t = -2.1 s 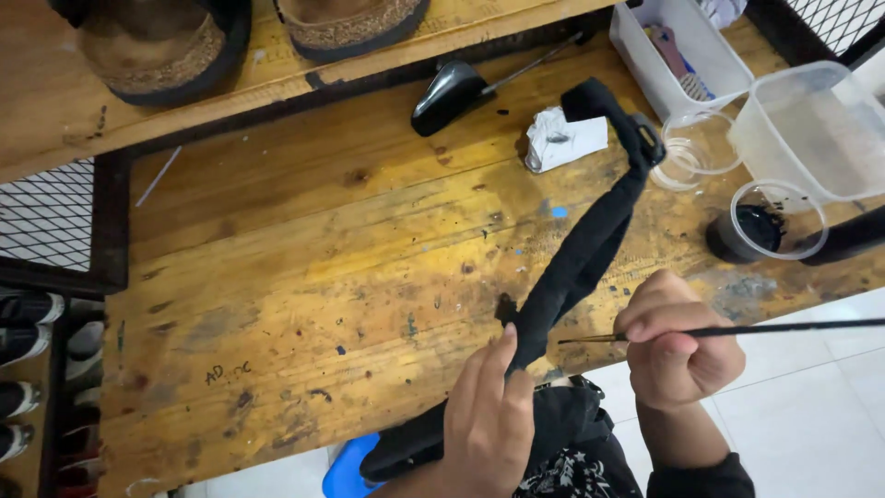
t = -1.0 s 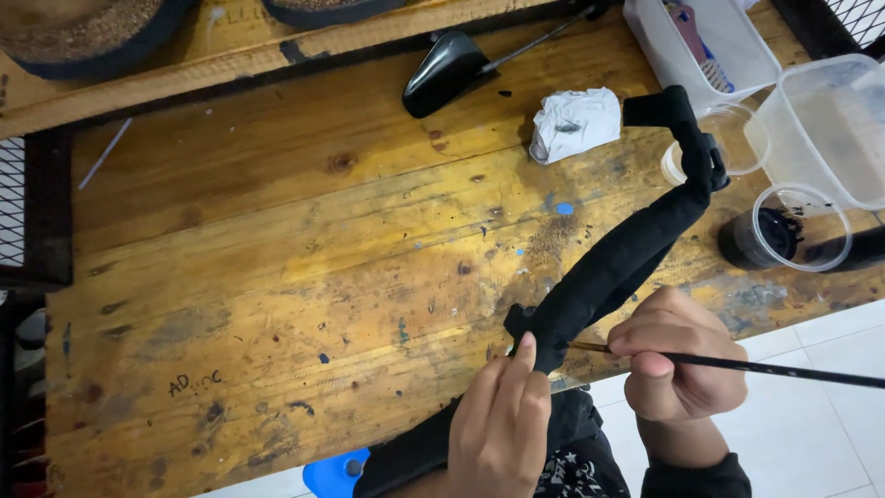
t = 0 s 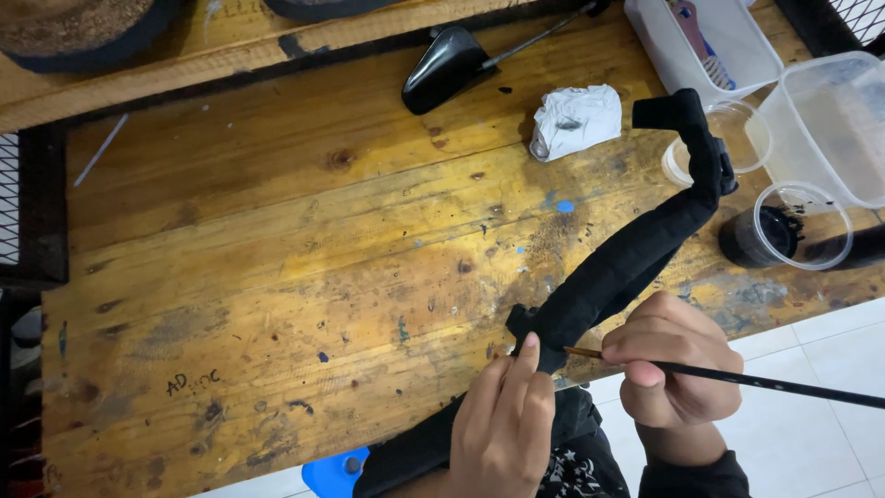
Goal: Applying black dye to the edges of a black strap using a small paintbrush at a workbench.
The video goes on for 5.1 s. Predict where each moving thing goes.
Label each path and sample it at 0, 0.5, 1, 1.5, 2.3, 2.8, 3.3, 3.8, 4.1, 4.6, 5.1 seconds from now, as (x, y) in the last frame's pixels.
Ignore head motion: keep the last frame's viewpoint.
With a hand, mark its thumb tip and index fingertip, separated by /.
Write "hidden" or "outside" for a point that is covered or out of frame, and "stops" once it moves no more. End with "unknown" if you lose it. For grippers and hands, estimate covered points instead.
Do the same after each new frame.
black padded bag strap: (610, 274) (605, 270) (606, 271) (604, 271) (592, 271) (583, 274) (584, 273) (583, 274) (585, 274) (589, 277) (595, 280)
thin black paintbrush: (730, 376) (734, 382) (727, 388) (726, 388) (732, 393) (727, 396) (724, 392) (722, 395) (724, 400) stops
left hand: (534, 369)/(542, 393) (540, 370)/(543, 387) (536, 370)/(544, 387) (534, 368)/(543, 387) (539, 375)/(535, 388) (532, 388)/(528, 385) (535, 390)/(530, 381) (534, 390)/(528, 393) (533, 391)/(525, 396) (532, 393)/(523, 387) (528, 397)/(515, 371)
right hand: (634, 371)/(610, 348) (650, 376)/(622, 355) (636, 377)/(607, 355) (629, 373)/(606, 355) (649, 382)/(618, 358) (650, 388)/(620, 362) (653, 387)/(616, 361) (648, 388)/(614, 362) (658, 394)/(620, 365) (665, 392)/(623, 366) (679, 402)/(633, 371)

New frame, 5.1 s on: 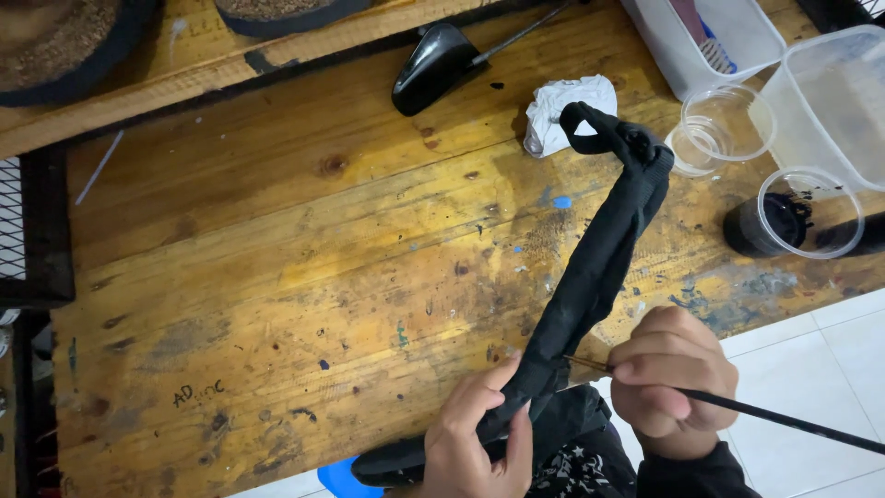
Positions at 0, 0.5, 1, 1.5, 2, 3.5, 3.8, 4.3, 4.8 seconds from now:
black padded bag strap: (589, 279) (578, 287) (527, 277) (515, 277) (516, 275) (571, 290) stops
thin black paintbrush: (730, 404) outside outside outside (884, 224) (726, 351) (713, 360) (713, 367) (728, 368)
left hand: (525, 401)/(509, 376) (506, 387)/(495, 387) (473, 377)/(467, 406) (473, 368)/(462, 394) (470, 378)/(474, 351) (502, 393)/(480, 376) (502, 396)/(481, 374) (501, 400)/(481, 378) (501, 400)/(479, 382)
right hand: (675, 407)/(630, 373) outside (873, 210)/(860, 221) (859, 202)/(842, 219) (856, 200)/(839, 219) (654, 359)/(633, 345) (645, 366)/(623, 350) (645, 373)/(622, 359) (656, 371)/(633, 356)

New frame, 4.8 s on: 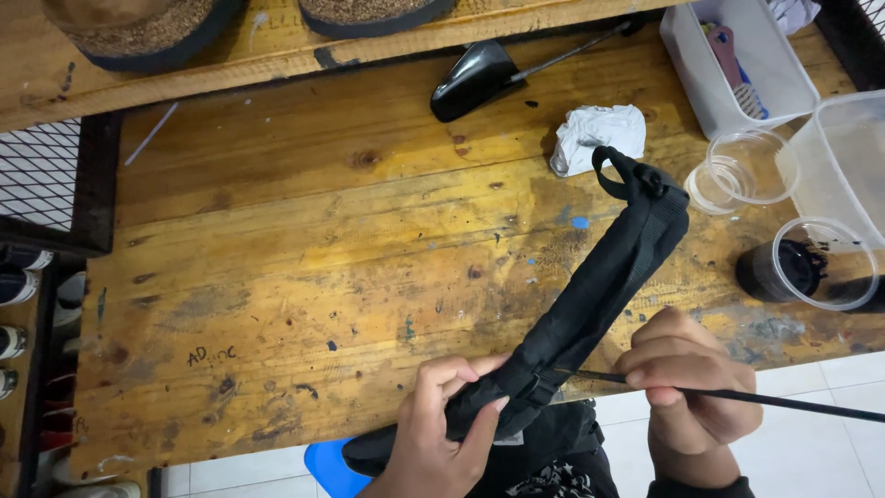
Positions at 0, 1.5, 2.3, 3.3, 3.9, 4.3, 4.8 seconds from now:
black padded bag strap: (582, 308) (586, 310) (589, 312) (596, 315) (598, 317) (595, 312) (612, 305)
thin black paintbrush: (722, 394) (720, 399) (733, 412) (737, 432) (767, 445) (639, 369) (622, 390)
left hand: (499, 400)/(480, 379) (500, 404)/(481, 385) (503, 407)/(488, 386) (509, 410)/(490, 390) (511, 409)/(492, 393) (504, 401)/(521, 398) (499, 372)/(523, 359)
right hand: (652, 389)/(632, 373) (649, 394)/(628, 377) (665, 404)/(648, 385) (653, 414)/(633, 395) (700, 426)/(678, 398) (616, 364)/(604, 366) (617, 419)/(596, 396)

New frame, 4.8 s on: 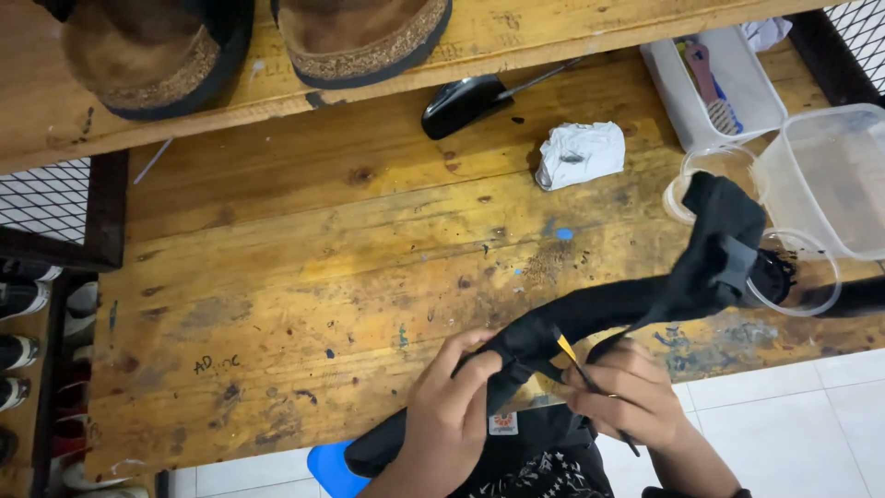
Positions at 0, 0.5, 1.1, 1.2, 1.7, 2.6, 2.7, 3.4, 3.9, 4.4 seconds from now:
black padded bag strap: (588, 310) (592, 304) (586, 289) (586, 287) (584, 290) (561, 297) (565, 296) (566, 298) (592, 295) (591, 298)
thin black paintbrush: (596, 389) (616, 358) (605, 349) (615, 356) (856, 343) (874, 302) (875, 301) (873, 301) (716, 417) (661, 380)
left hand: (484, 373)/(506, 361) (525, 382)/(545, 347) (508, 359)/(544, 342) (503, 360)/(541, 342) (494, 365)/(534, 346) (507, 373)/(523, 343) (511, 371)/(524, 339) (515, 364)/(517, 344) (509, 363)/(541, 342) (501, 365)/(542, 350)
right hand: (590, 416)/(573, 395) (595, 365)/(590, 372) (573, 350)/(573, 354) (579, 359)/(583, 359) outside (847, 276)/(830, 288) (847, 274)/(829, 287) (847, 274)/(828, 286) (753, 429)/(740, 434) (614, 369)/(604, 361)

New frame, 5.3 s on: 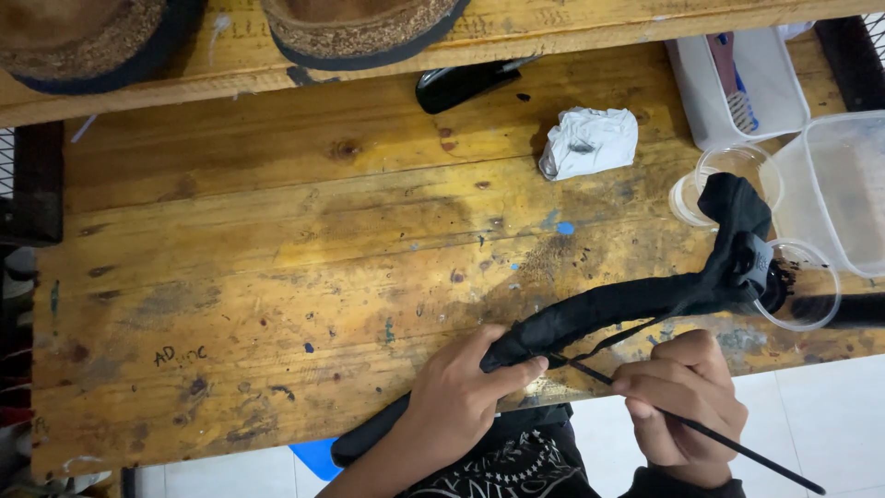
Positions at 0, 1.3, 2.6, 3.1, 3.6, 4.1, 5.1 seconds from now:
black padded bag strap: (597, 306) (599, 307) (589, 299) (581, 299) (578, 297) (588, 296) (590, 297)
thin black paintbrush: (678, 418) (641, 419) (876, 340) (884, 324) (873, 311) (698, 435) (650, 418)
right hand: (634, 398)/(622, 387) (607, 390)/(597, 388) outside (868, 296)/(838, 303) (858, 287)/(830, 291) (703, 445)/(679, 439) (615, 394)/(603, 386)

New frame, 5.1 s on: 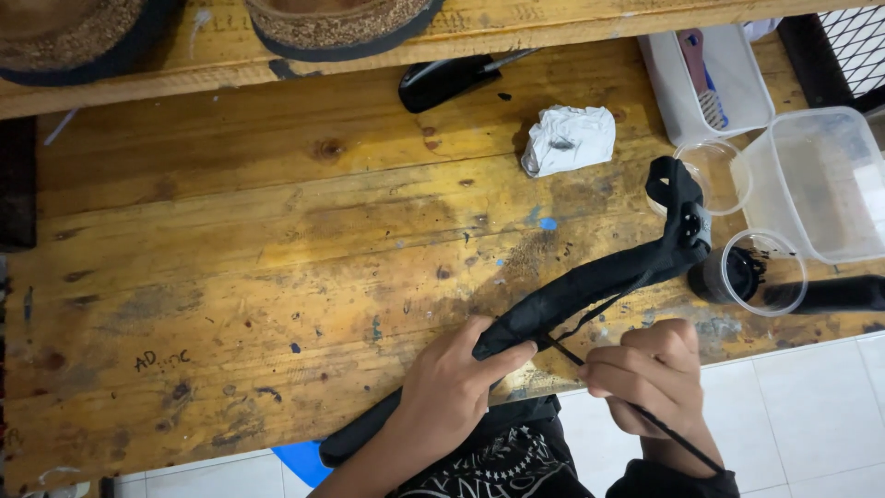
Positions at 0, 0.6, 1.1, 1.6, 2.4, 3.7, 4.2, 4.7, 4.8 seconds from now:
thin black paintbrush: (633, 404) (626, 408) (625, 404) (656, 408) (664, 403) (847, 382) (851, 314) (810, 283) (841, 306)
right hand: (599, 382)/(588, 376) (595, 380)/(583, 375) (588, 378)/(583, 372) (621, 383)/(606, 378) (632, 377)/(612, 371) outside/(840, 404) (839, 288)/(814, 294) (803, 268)/(784, 269) (827, 281)/(806, 280)

